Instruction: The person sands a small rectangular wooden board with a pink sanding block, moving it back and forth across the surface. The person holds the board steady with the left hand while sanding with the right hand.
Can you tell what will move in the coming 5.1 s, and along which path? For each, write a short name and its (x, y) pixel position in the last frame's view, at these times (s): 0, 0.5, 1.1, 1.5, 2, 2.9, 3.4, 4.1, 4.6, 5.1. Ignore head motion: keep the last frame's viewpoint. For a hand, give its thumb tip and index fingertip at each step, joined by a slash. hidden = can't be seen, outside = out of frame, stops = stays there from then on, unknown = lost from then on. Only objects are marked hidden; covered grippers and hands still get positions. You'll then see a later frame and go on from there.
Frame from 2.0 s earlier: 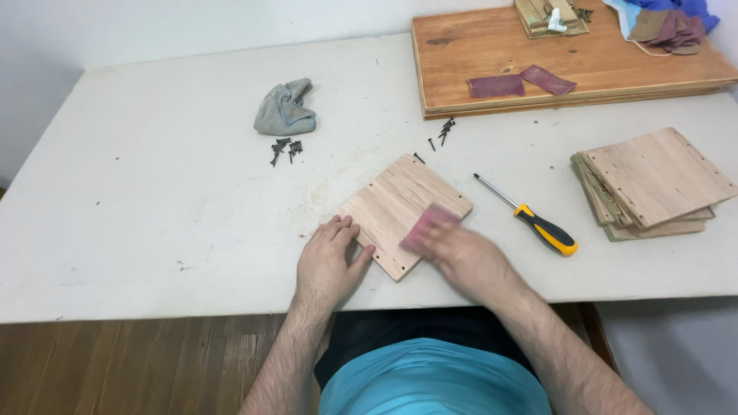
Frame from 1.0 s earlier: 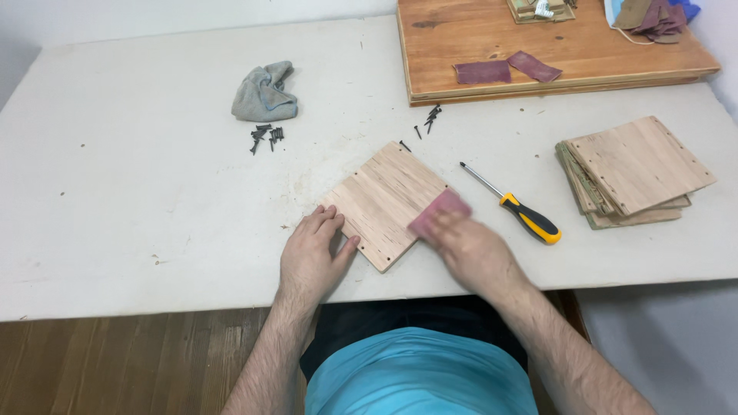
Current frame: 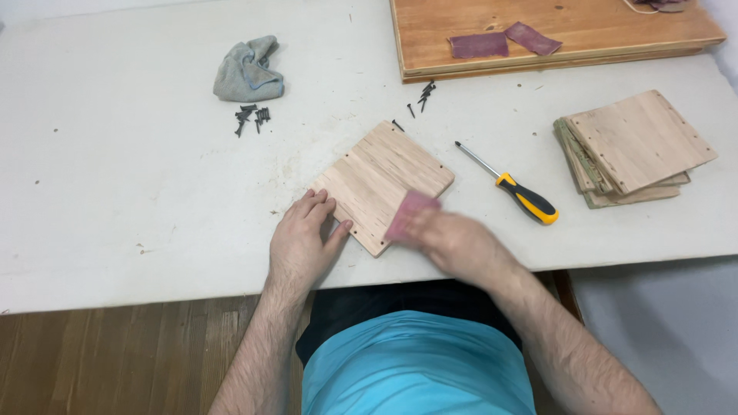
pink sanding block: (412, 218) (399, 225) (421, 169) (395, 171) (379, 148) (333, 163) (350, 149) (342, 156) (337, 168) (390, 136)
right hand: (411, 242)/(400, 230) (409, 236)/(398, 220) (400, 205)/(392, 191) (391, 189)/(385, 172) (362, 171)/(356, 157) (325, 177)/(319, 171) (339, 164)/(344, 163) (337, 172)/(329, 163) (338, 180)/(331, 165) (370, 166)/(364, 152)

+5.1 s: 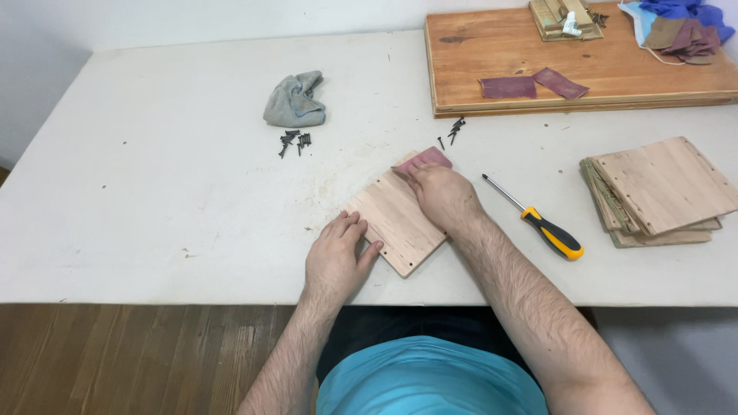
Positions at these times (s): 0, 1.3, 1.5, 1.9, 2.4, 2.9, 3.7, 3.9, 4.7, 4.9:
pink sanding block: (422, 164) (429, 231) (436, 228) (451, 214) (422, 251) (454, 225) (458, 223) (420, 263) (441, 235) (443, 231)
right hand: (401, 191)/(396, 177) (428, 248)/(422, 229) (435, 247)/(429, 229) (442, 243)/(436, 227) (422, 269)/(414, 253) (442, 253)/(436, 235) (449, 255)/(441, 241) (427, 276)/(416, 262) (434, 263)/(426, 246) (440, 260)/(431, 244)

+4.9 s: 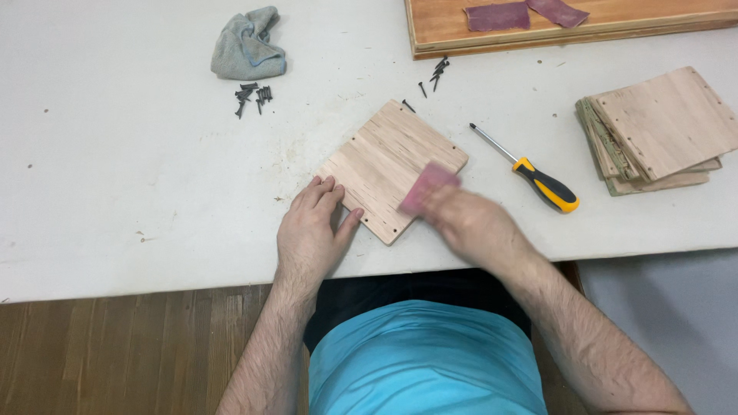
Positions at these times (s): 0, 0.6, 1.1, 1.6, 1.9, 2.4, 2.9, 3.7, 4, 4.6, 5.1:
small wooden board with drilled holes: (392, 171) (391, 169) (390, 172) (390, 170) (389, 169) (391, 170) (391, 170) (390, 171) (361, 159) (358, 174) (356, 175)
pink sanding block: (428, 190) (437, 167) (380, 190) (372, 217) (390, 216) (409, 203) (452, 166) (389, 240) (437, 192) (396, 197) (406, 177)
left hand: (361, 211)/(341, 190) (354, 208)/(341, 190) (338, 200)/(340, 188) (351, 205)/(341, 188) (354, 205)/(339, 189) (356, 205)/(339, 190) (356, 206)/(339, 191) (352, 200)/(335, 175) (378, 238)/(353, 218) (344, 204)/(311, 169) (345, 204)/(310, 172)
right hand: (426, 221)/(415, 205) (418, 212)/(411, 195) (375, 216)/(363, 200) (379, 231)/(371, 217) (396, 232)/(385, 219) (412, 227)/(401, 207) (427, 211)/(420, 196) (392, 269)/(381, 250) (429, 219)/(425, 200) (389, 225)/(383, 206) (394, 216)/(386, 201)

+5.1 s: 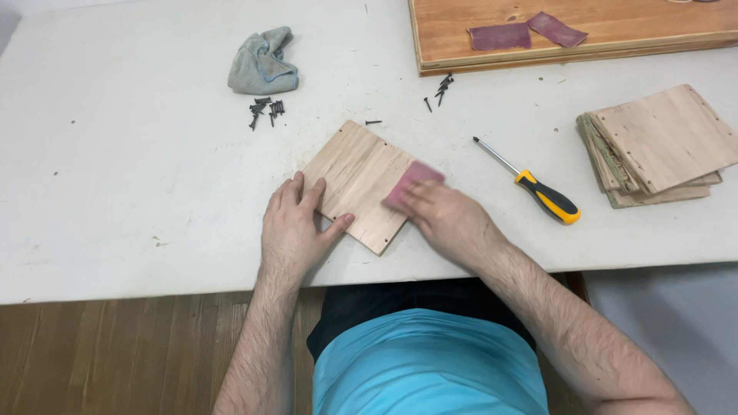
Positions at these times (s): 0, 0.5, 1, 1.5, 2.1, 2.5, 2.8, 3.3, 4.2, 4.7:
pink sanding block: (413, 188) (371, 207) (358, 232) (382, 245) (360, 229) (351, 223) (331, 213) stops
left hand: (353, 213)/(320, 182) (328, 198)/(319, 183) (320, 193)/(320, 184) (323, 196)/(319, 186) (318, 193)/(320, 187) (317, 195)/(320, 188) (322, 198)/(320, 186) (327, 208)/(321, 185) stops
right hand: (401, 226)/(393, 211) (371, 229)/(360, 213) (358, 257)/(344, 240) (381, 271)/(369, 253) (359, 257)/(350, 239) (350, 247)/(340, 229) (326, 250)/(319, 214) (375, 122)/(380, 118) (449, 92)/(455, 91) (345, 245)/(342, 209)

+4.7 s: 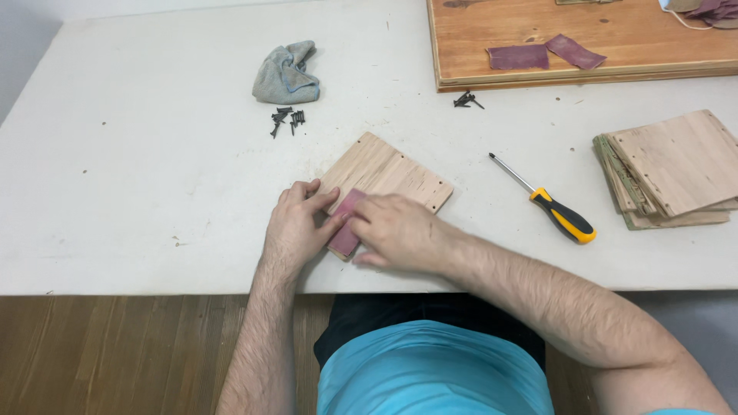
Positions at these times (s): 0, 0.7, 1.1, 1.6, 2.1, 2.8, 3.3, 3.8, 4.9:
small wooden board with drilled holes: (382, 196) (382, 196) (382, 195) (381, 198) (381, 195) (377, 195) (398, 202) stops
pink sanding block: (349, 222) (416, 192) (404, 242) (432, 210) (406, 237) (408, 241) (426, 221) (440, 212) (417, 240)
left hand: (345, 216)/(337, 194) (340, 206)/(335, 195) (342, 210)/(335, 193) (342, 212)/(336, 195) (342, 209)/(335, 193) (351, 223)/(336, 208) (371, 241)/(360, 211) (377, 245)/(356, 204) (375, 243)/(355, 202)
right hand: (357, 254)/(356, 219) (397, 231)/(389, 216) (411, 253)/(400, 236) (420, 239)/(412, 222) (409, 257)/(397, 239) (407, 264)/(398, 243) (421, 243)/(413, 221) (427, 243)/(418, 228) (418, 255)/(409, 238)

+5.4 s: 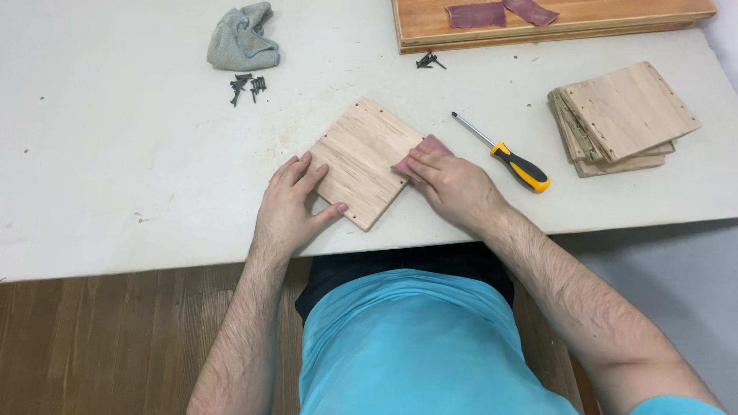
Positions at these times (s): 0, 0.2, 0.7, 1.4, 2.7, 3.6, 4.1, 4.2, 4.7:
pink sanding block: (422, 159) (391, 201) (425, 151) (410, 172) (403, 188) (423, 154) (396, 182) (410, 161) (414, 162)
right hand: (409, 193)/(397, 175) (390, 218)/(380, 204) (409, 185)/(398, 171) (402, 195)/(391, 178) (401, 204)/(388, 188) (407, 194)/(394, 180) (392, 206)/(379, 196) (395, 195)/(387, 183) (400, 198)/(391, 182)

